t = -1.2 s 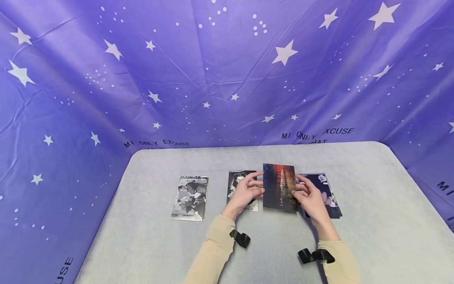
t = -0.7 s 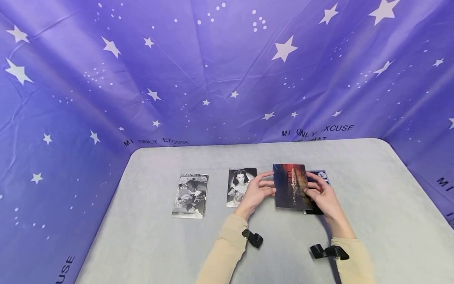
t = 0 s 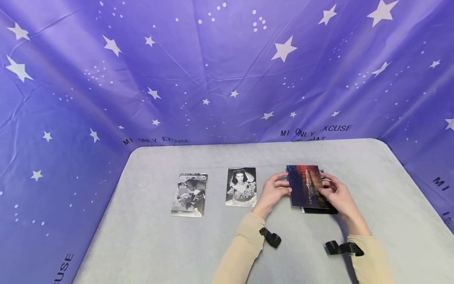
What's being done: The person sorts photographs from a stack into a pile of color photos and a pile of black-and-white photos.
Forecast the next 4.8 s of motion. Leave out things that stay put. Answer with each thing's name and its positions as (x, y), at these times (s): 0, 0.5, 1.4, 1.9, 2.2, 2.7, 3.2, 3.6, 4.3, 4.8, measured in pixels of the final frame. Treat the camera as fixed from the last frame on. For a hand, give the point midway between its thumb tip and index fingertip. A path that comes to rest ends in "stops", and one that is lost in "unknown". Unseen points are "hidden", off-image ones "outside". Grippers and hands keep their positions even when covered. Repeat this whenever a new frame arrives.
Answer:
color sunset photo: (307, 186) (316, 189) stops
left hand: (295, 183) (303, 186) (305, 188) (296, 189) (288, 189) (274, 186) (262, 184) (249, 184) (228, 182) (226, 183)
right hand: (325, 182) (332, 185) (331, 187) (329, 186) (323, 187) (308, 187) (298, 183) (290, 183) (271, 184) (264, 185)

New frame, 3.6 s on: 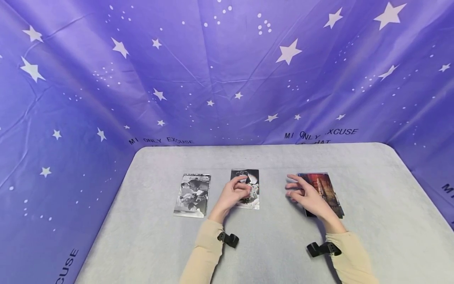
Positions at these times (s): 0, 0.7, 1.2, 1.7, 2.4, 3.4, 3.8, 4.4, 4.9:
black-and-white portrait photo of a woman: (245, 189) (245, 189) (245, 189) (242, 188) (248, 185) (239, 187) (229, 189) (210, 191) hidden
left hand: (251, 186) (231, 183) (229, 184) (228, 185) (232, 186) (226, 187) (217, 188) (198, 189) unknown
right hand: (293, 186) (274, 186) (267, 187) (265, 187) (267, 184) (256, 185) (247, 186) (229, 189) unknown

